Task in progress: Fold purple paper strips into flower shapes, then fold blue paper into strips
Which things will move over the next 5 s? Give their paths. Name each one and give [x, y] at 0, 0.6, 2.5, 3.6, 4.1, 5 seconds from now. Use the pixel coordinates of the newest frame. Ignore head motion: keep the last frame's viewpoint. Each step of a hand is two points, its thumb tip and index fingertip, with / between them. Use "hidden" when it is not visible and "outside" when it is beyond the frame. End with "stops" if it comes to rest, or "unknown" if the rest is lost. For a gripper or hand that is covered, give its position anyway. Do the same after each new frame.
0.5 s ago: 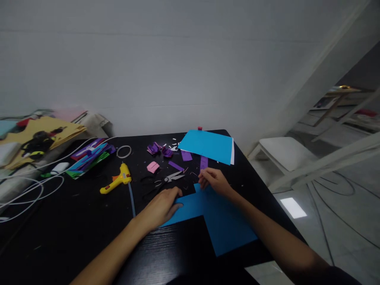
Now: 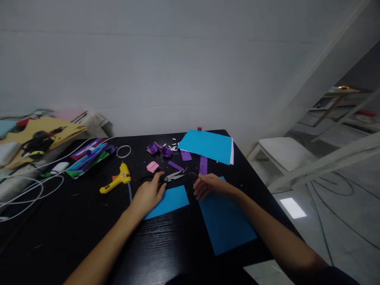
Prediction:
folded blue paper: [168, 202] [168, 202] hidden [145, 195] [166, 207] [166, 207]
black-handled scissors: [164, 180] [165, 179] hidden [156, 170] [172, 187] [165, 181]
wide purple paper strip: [204, 165] [204, 165] [204, 165] [192, 167] [183, 156] [186, 155]
narrow purple paper strip: [175, 165] [175, 165] [173, 161] stops
right hand: [198, 173]/[195, 188] [199, 173]/[196, 178] [189, 149]/[183, 159] [192, 155]/[194, 167] [188, 151]/[184, 159] [191, 169]/[192, 176]

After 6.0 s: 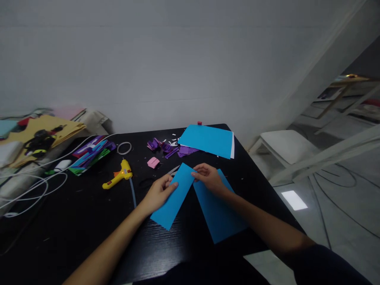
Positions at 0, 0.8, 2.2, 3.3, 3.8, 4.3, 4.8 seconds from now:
folded blue paper: [174, 196] [201, 217] [182, 177] [197, 209] [186, 202] [178, 190] [172, 219]
left hand: [180, 182]/[172, 188] [180, 185]/[182, 180] [170, 176]/[168, 170] [172, 178]/[178, 178] [171, 176]/[168, 181] [161, 182]/[161, 184] [185, 193]/[179, 199]
right hand: [190, 174]/[193, 171] [188, 180]/[191, 178] [194, 175]/[195, 167] [185, 194]/[185, 193] [186, 188]/[187, 190] [194, 172]/[194, 175] [186, 185]/[187, 187]

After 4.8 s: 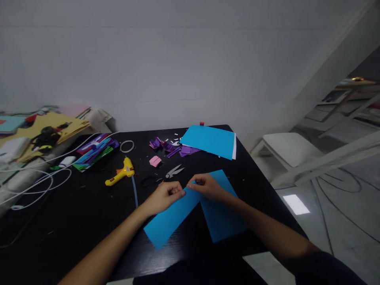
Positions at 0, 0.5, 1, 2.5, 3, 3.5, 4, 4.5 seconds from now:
folded blue paper: [173, 215] [174, 214] [194, 176] [199, 220] [198, 219] [197, 217] [191, 221] [192, 224]
left hand: [186, 192]/[180, 198] [186, 190]/[179, 196] [175, 177]/[171, 188] [185, 192]/[186, 177] [185, 191]/[185, 177] [184, 187]/[183, 180] [183, 184]/[182, 182] [183, 184]/[183, 187]
right hand: [188, 184]/[189, 186] [188, 182]/[188, 176] [207, 156]/[207, 158] [188, 185]/[189, 179] [189, 183]/[190, 176] [190, 181]/[191, 175] [189, 181]/[188, 179] [187, 183]/[187, 181]

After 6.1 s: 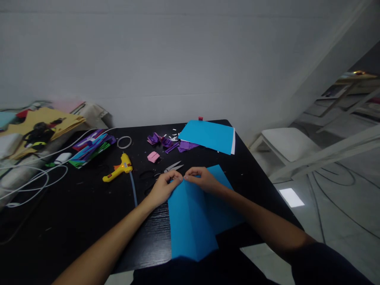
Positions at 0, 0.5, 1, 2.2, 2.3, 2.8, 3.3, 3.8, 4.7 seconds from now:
folded blue paper: [191, 219] [189, 219] [188, 217] [188, 218] [188, 218] [187, 218] [189, 218] [195, 207] [196, 206]
left hand: [183, 177]/[183, 182] [182, 176]/[183, 180] [180, 175]/[181, 180] [180, 175]/[180, 181] [180, 175]/[180, 181] [180, 175]/[179, 181] [179, 174]/[180, 179] [182, 193]/[188, 177] [189, 203]/[189, 181]
right hand: [184, 177]/[184, 178] [184, 176]/[184, 178] [186, 174]/[186, 177] [186, 175]/[186, 177] [186, 175]/[186, 177] [186, 174]/[186, 176] [187, 173]/[187, 175] [198, 171]/[195, 161] [195, 193]/[194, 177]

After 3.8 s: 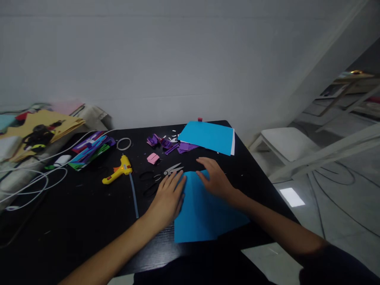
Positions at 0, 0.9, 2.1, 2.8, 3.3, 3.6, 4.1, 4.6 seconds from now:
folded blue paper: [195, 207] [196, 207] [196, 208] [196, 208] [192, 200] [190, 200] stops
left hand: [182, 194]/[188, 178] [190, 204]/[189, 182] [189, 205]/[187, 181] [188, 205]/[186, 182] [192, 206]/[189, 184] [193, 211]/[190, 186] stops
right hand: [198, 172]/[195, 162] [195, 194]/[194, 177] [196, 194]/[195, 177] [198, 193]/[198, 177] [199, 199]/[197, 181] [199, 199]/[197, 182] [200, 199]/[199, 181] [202, 198]/[201, 181]

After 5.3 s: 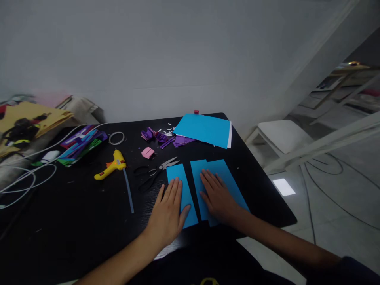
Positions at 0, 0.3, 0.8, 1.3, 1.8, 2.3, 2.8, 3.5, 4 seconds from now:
folded blue paper: [183, 196] [180, 203] [181, 204] [181, 203] [165, 197] [174, 203] [164, 199] [169, 212] [163, 212]
left hand: [189, 206]/[185, 182] [183, 192]/[180, 178] [173, 175]/[175, 171] [172, 173]/[172, 174] [167, 166]/[167, 176] [172, 172]/[179, 171] [178, 176]/[179, 176] [176, 172]/[175, 180] [177, 175]/[174, 182]
right hand: [201, 191]/[198, 175] [191, 178]/[188, 169] [181, 177]/[178, 168] [179, 172]/[182, 171] [179, 168]/[182, 166] [178, 169]/[182, 168] [179, 170]/[181, 170] [177, 173]/[180, 175] [176, 174]/[180, 176]

